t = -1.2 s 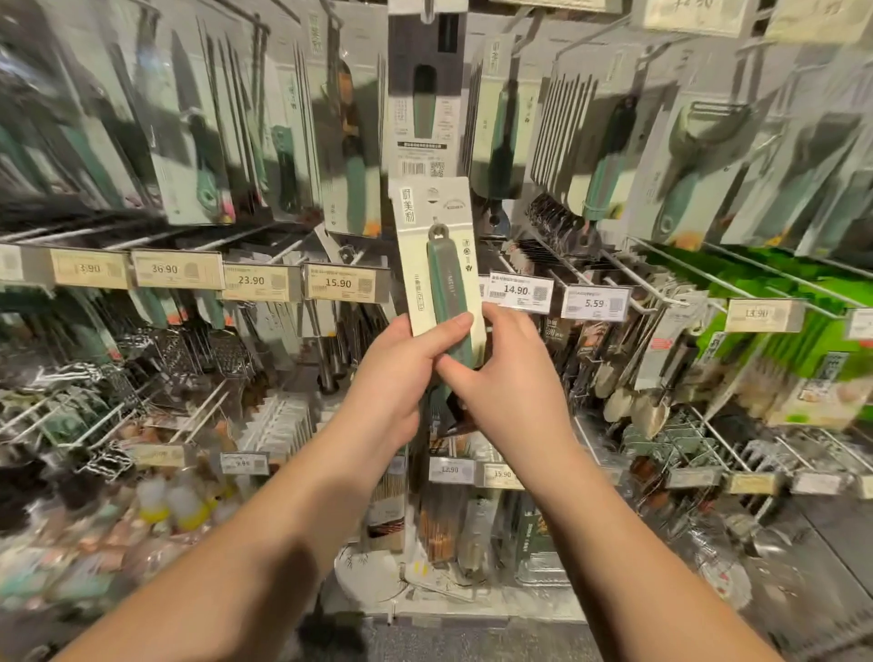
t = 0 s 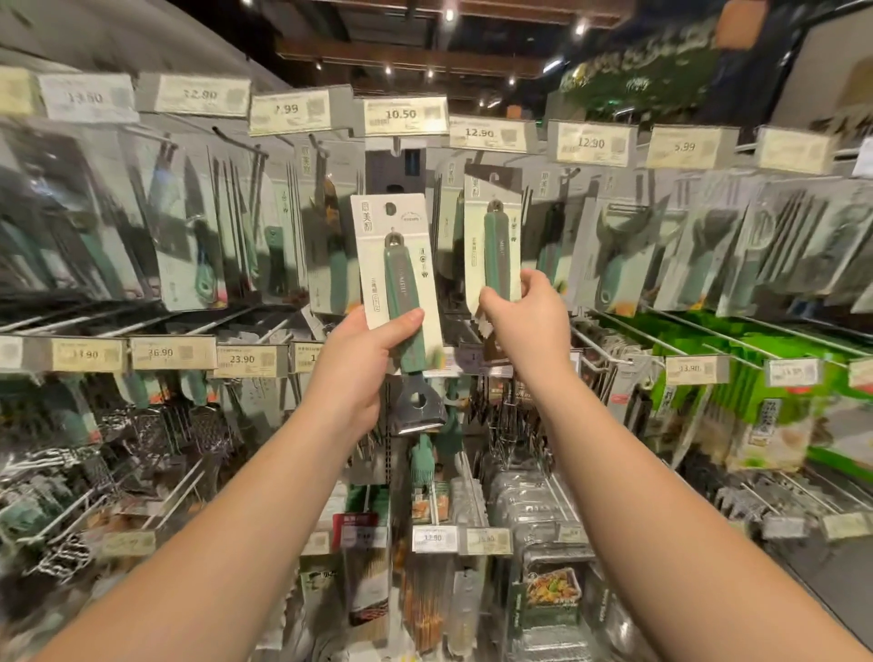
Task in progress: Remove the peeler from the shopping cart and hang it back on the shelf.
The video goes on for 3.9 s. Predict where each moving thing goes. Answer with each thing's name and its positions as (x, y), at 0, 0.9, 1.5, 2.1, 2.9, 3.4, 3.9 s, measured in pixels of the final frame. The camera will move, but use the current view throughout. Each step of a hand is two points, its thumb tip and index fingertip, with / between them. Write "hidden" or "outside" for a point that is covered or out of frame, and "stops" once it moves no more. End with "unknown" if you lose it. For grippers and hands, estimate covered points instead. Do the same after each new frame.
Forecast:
green-handled peeler on white card: (402, 307) (391, 305) (401, 307) (440, 290) (477, 241) (471, 236) (468, 232)
green-handled peeler on white card: (495, 262) (469, 237) (464, 238) hidden hidden hidden hidden
left hand: (422, 315)/(414, 297) (408, 315)/(401, 294) (417, 315)/(411, 297) (451, 293)/(451, 285) (478, 253)/(442, 232) (473, 255)/(455, 249) (462, 260)/(456, 266)
right hand: (490, 285)/(529, 260) (465, 261)/(484, 265) (457, 261)/(478, 264) (467, 292)/(453, 310) (496, 245)/(490, 258) (496, 247)/(488, 250) (489, 255)/(489, 267)

